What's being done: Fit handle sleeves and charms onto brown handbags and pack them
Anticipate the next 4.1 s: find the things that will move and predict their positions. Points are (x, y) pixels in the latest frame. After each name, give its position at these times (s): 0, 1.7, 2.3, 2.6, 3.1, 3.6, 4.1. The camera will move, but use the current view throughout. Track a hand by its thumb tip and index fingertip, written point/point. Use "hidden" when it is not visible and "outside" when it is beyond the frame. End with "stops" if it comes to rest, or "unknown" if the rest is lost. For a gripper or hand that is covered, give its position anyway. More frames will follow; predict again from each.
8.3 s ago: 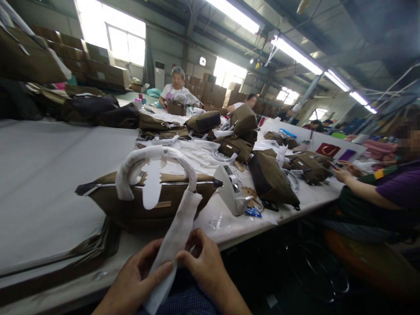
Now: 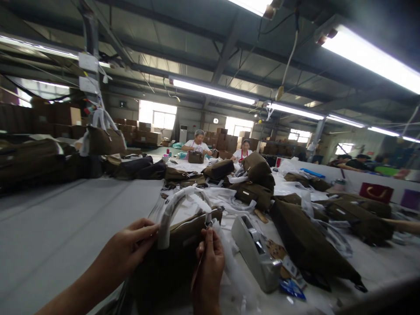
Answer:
left hand: (157, 238)/(167, 233) (159, 284)/(164, 280) (169, 266)/(167, 263) (166, 270)/(168, 261) (167, 269)/(173, 265) (166, 268)/(171, 270) (164, 271)/(170, 273)
right hand: (207, 228)/(203, 229) (181, 252)/(177, 251) (172, 274)/(169, 271) (169, 274)/(166, 276) (176, 269)/(174, 269) (178, 269)/(179, 260) (178, 268)/(176, 259)

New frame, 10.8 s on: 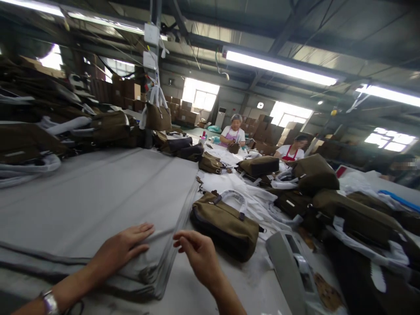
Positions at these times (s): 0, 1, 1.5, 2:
left hand: (150, 245)/(156, 230) (139, 209)/(138, 215) (155, 221)/(158, 217) (155, 209)/(155, 201)
right hand: (178, 238)/(173, 237) (184, 208)/(167, 215) (186, 199)/(167, 202) (189, 206)/(173, 204)

